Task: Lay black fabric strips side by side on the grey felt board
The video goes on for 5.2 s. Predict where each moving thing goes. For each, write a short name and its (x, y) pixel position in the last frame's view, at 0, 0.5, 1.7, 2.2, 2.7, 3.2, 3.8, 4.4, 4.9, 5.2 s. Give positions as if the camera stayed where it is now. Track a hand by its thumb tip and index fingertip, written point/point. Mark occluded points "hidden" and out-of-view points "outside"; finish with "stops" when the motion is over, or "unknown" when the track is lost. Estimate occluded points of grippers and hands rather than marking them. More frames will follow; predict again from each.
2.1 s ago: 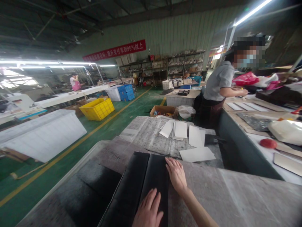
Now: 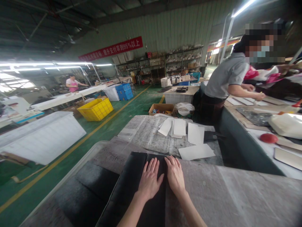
right hand: (170, 166)/(165, 158) (170, 166)/(164, 158) (169, 166)/(163, 159) (169, 166)/(163, 159) (162, 160)/(161, 158) (162, 160)/(162, 160) (162, 159)/(163, 161) (165, 156)/(164, 157) (163, 164)/(165, 166) (164, 163)/(165, 166)

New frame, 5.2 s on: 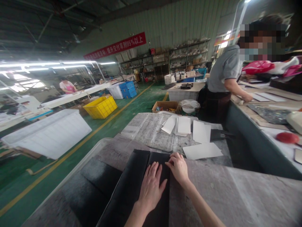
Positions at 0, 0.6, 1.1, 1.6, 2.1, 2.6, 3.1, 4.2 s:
right hand: (167, 162)/(169, 165) (168, 162)/(168, 163) (167, 163)/(168, 163) (168, 162)/(168, 163) (168, 162)/(167, 160) (162, 163)/(163, 163) (163, 162)/(163, 163) (163, 161)/(159, 158)

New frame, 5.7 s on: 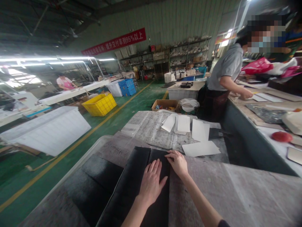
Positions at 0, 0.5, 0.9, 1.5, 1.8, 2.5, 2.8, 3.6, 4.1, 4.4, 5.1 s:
black fabric strip: (156, 186) (156, 186) (156, 185) (155, 188) (155, 190) (155, 193) (155, 194) (155, 194) (155, 196) (154, 200) (153, 202)
left hand: (166, 176)/(163, 163) (165, 180)/(162, 165) (165, 180)/(163, 165) (165, 181)/(163, 166) (165, 181)/(163, 166) (164, 183)/(163, 168) (162, 183)/(163, 172) (162, 184)/(164, 172) (162, 185)/(164, 173) (162, 190)/(164, 176) unknown
right hand: (169, 158)/(165, 157) (169, 158)/(165, 157) (169, 158)/(165, 157) (170, 159)/(168, 156) (169, 162)/(167, 156) (169, 163)/(167, 158) (169, 162)/(167, 159) (168, 160)/(168, 157) (169, 167)/(169, 160) stops

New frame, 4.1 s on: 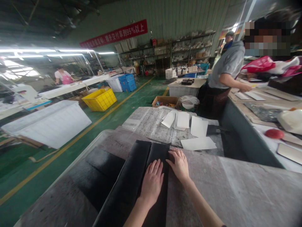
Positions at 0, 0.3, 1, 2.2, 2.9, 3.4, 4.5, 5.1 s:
black fabric strip: (155, 183) (154, 186) (153, 187) (153, 190) (153, 190) (153, 191) (153, 194) (152, 195)
right hand: (168, 159)/(169, 152) (168, 159)/(169, 153) (168, 159)/(168, 153) (166, 162)/(168, 153) (168, 161)/(169, 153) (167, 161)/(168, 153) (165, 166)/(167, 154) (165, 170)/(168, 158)

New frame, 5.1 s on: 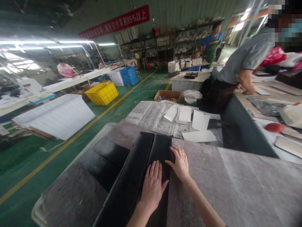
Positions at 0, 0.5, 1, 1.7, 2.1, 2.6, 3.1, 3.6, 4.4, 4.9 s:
black fabric strip: (156, 178) (156, 178) (156, 179) (156, 181) (156, 182) (156, 182) (155, 184) (155, 186) (155, 182) (155, 183)
left hand: (165, 179)/(162, 164) (164, 178)/(162, 163) (165, 178)/(162, 163) (166, 183)/(162, 167) (164, 183)/(161, 167) (165, 184)/(161, 167) (164, 184)/(161, 168) (164, 187)/(161, 170) (162, 189)/(161, 172) (162, 190)/(160, 173)
right hand: (168, 158)/(171, 148) (169, 157)/(171, 149) (166, 159)/(170, 149) (166, 158)/(170, 149) (166, 159)/(170, 149) (169, 157)/(173, 148) (169, 164)/(171, 154) stops

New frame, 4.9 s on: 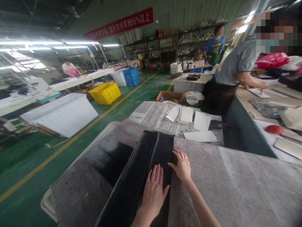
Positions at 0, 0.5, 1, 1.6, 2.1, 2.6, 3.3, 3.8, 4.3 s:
black fabric strip: (159, 177) (160, 173) (159, 179) (158, 181) (158, 182) (158, 183) (158, 179) (159, 169) (158, 179)
left hand: (165, 184)/(163, 168) (166, 182)/(163, 165) (167, 184)/(163, 166) (164, 186)/(164, 172) (164, 186)/(164, 172) (163, 189)/(163, 174) (162, 190)/(163, 175) (161, 188)/(163, 176) (160, 191)/(162, 177)
right hand: (171, 160)/(173, 152) (172, 160)/(173, 152) (170, 160)/(174, 151) (168, 162)/(173, 152) (169, 165)/(174, 154) (169, 165)/(173, 155) (169, 165)/(173, 155) (167, 170)/(164, 159) (166, 172)/(161, 163)

